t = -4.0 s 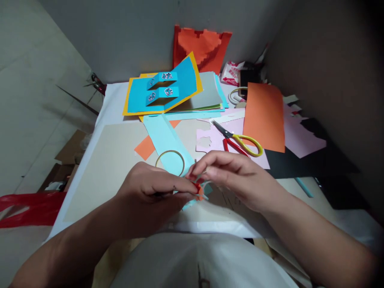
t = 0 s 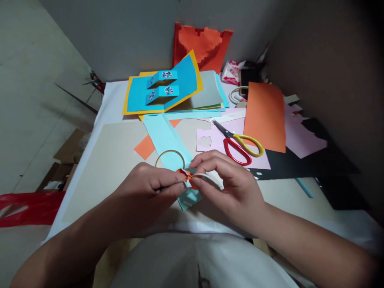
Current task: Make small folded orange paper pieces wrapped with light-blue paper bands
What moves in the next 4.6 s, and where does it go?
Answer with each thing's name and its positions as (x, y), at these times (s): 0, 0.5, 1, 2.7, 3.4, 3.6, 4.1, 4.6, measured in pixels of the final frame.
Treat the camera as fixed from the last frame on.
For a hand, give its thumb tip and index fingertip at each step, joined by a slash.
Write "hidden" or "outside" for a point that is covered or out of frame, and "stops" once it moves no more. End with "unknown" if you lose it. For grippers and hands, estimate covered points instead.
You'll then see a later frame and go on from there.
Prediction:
folded orange paper piece with light-blue band: (186, 176) (184, 175) (184, 175) (189, 184) (189, 182) (190, 184) (187, 177) (188, 177)
left hand: (180, 184)/(176, 203) (178, 183)/(176, 202) (178, 182)/(178, 199) (182, 188)/(171, 206) (182, 186)/(183, 198) (184, 188)/(184, 200) (179, 185)/(180, 199) (178, 182)/(188, 185)
right hand: (195, 179)/(195, 181) (193, 181)/(192, 182) (196, 181)/(191, 180) (191, 186)/(190, 184) (198, 182)/(196, 189) (198, 182)/(196, 188) (197, 184)/(191, 187) (196, 185)/(195, 189)

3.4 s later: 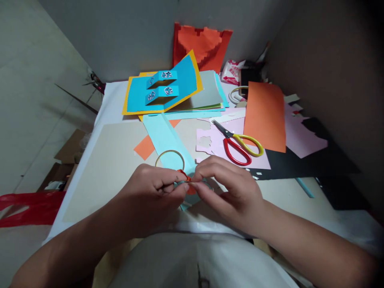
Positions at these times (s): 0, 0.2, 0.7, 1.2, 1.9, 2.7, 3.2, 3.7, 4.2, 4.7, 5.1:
left hand: (181, 186)/(183, 198) (184, 188)/(184, 200) (179, 185)/(179, 200) (178, 182)/(188, 185) (191, 182)/(157, 191) (190, 175)/(160, 191) (190, 183)/(177, 199) (184, 188)/(187, 196) (195, 192)/(192, 199) (192, 184)/(193, 193) (192, 181)/(192, 192)
right hand: (198, 183)/(196, 189) (197, 182)/(195, 188) (197, 184)/(190, 187) (195, 185)/(195, 190) (198, 187)/(193, 191) (197, 186)/(193, 189) (197, 194)/(190, 193) (198, 187)/(193, 190) (201, 178)/(200, 185) (195, 177)/(198, 180) (194, 176)/(198, 178)

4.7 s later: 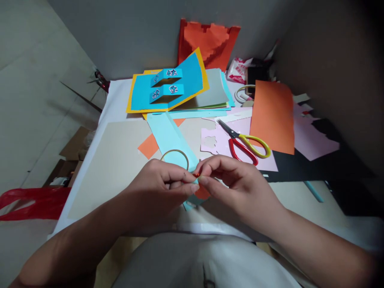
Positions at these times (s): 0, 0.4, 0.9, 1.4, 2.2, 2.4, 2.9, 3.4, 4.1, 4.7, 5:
folded orange paper piece with light-blue band: (200, 184) (200, 184) (203, 184) (203, 181) (200, 175) (200, 175) (200, 175) (204, 177) (199, 175) (195, 164) (193, 165)
left hand: (197, 185)/(198, 194) (198, 182)/(197, 193) (196, 185)/(202, 194) (196, 184)/(198, 194) (189, 184)/(188, 198) (188, 179)/(186, 195) (187, 178)/(188, 192) (191, 182)/(198, 191) (180, 177)/(187, 189) (200, 172)/(203, 162) (192, 170)/(192, 176)
right hand: (201, 178)/(204, 181) (200, 177)/(204, 179) (202, 178)/(205, 171) (202, 192)/(192, 175) (194, 187)/(195, 170) (196, 185)/(195, 171) (195, 185)/(193, 171) (207, 166)/(194, 176) (199, 185)/(193, 168) (195, 178)/(193, 166) (196, 179)/(200, 167)

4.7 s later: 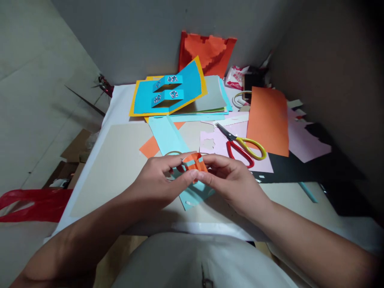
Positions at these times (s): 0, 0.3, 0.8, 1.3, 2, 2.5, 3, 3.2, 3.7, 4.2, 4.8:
folded orange paper piece with light-blue band: (194, 164) (192, 164) (191, 167) (195, 170) (184, 161) (192, 166) (199, 178) (199, 179) (196, 174) (193, 173) (193, 175)
scissors with red and yellow handles: (235, 141) (235, 141) (235, 141) (235, 141) (238, 141) (235, 149) (230, 150) (228, 152) (232, 154) (228, 156) (234, 152)
left hand: (199, 171)/(201, 162) (191, 169)/(191, 176) (200, 175)/(196, 181) (200, 178)/(197, 187) (195, 167)/(193, 177) (196, 174)/(183, 188) (209, 192)/(205, 192) (209, 194)/(205, 192) (205, 181)/(202, 185) (203, 180)/(199, 186) (201, 180)/(198, 187)
right hand: (194, 176)/(192, 166) (194, 178)/(199, 166) (193, 179)/(200, 171) (197, 173)/(199, 169) (242, 151)/(253, 156) (201, 173)/(212, 166) (203, 168)/(207, 171) (202, 168)/(207, 175) (206, 167)/(207, 173) (198, 173)/(205, 176) (202, 167)/(208, 176)

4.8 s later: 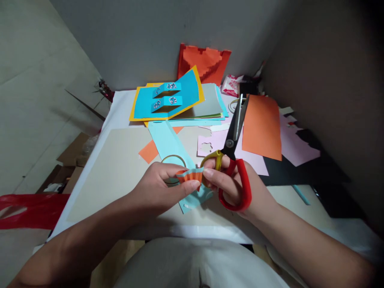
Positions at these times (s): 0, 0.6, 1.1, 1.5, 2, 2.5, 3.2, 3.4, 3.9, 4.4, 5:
folded orange paper piece with light-blue band: (191, 178) (190, 176) (187, 167) (174, 156) (172, 155) (176, 160) (176, 161) (176, 162) (180, 163) (194, 174) (192, 173)
scissors with red and yellow handles: (228, 155) (226, 158) (220, 158) (203, 168) (199, 167) (197, 170) (199, 170) (199, 171) (209, 161) (230, 151) (231, 150)
left hand: (198, 182)/(195, 190) (198, 182)/(192, 193) (198, 176)/(197, 177) (183, 160)/(187, 170) (181, 158)/(185, 170) (187, 165)/(185, 178) (185, 165)/(188, 187) (185, 166)/(186, 185) (189, 170)/(187, 188) (198, 180)/(196, 190) (198, 179)/(182, 196)
right hand: (199, 169)/(205, 179) (197, 173)/(205, 176) (198, 175)/(202, 170) (191, 186)/(197, 181) (196, 182)/(213, 183) (197, 182)/(209, 186) (197, 183)/(209, 189) (198, 183)/(209, 189) (196, 178)/(199, 181) (197, 169)/(209, 174) (201, 167)/(209, 174)

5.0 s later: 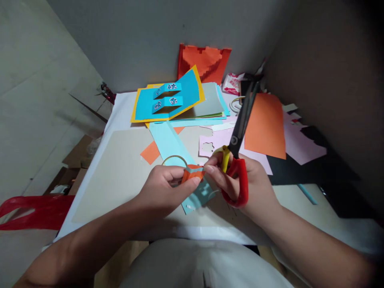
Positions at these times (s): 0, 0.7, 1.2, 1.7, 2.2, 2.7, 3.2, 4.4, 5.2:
folded orange paper piece with light-blue band: (193, 174) (168, 156) (168, 159) (171, 165) (171, 165) (171, 164) (170, 165) (175, 174) (173, 173)
scissors with red and yellow handles: (233, 150) (206, 166) (204, 175) (206, 174) (207, 176) (208, 175) (208, 174) (205, 178) (203, 176)
left hand: (200, 179)/(184, 197) (182, 160)/(180, 163) (181, 161)/(180, 159) (185, 171)/(180, 168) (185, 174)/(183, 170) (185, 168)/(184, 166) (179, 163)/(184, 173) (186, 171)/(187, 190) (184, 170)/(183, 189)
right hand: (202, 168)/(210, 174) (197, 194)/(200, 181) (199, 206)/(207, 189) (200, 203)/(221, 192) (205, 198)/(224, 194) (204, 191)/(212, 202) (202, 189)/(216, 198) (208, 198)/(209, 204) (199, 194)/(205, 205)

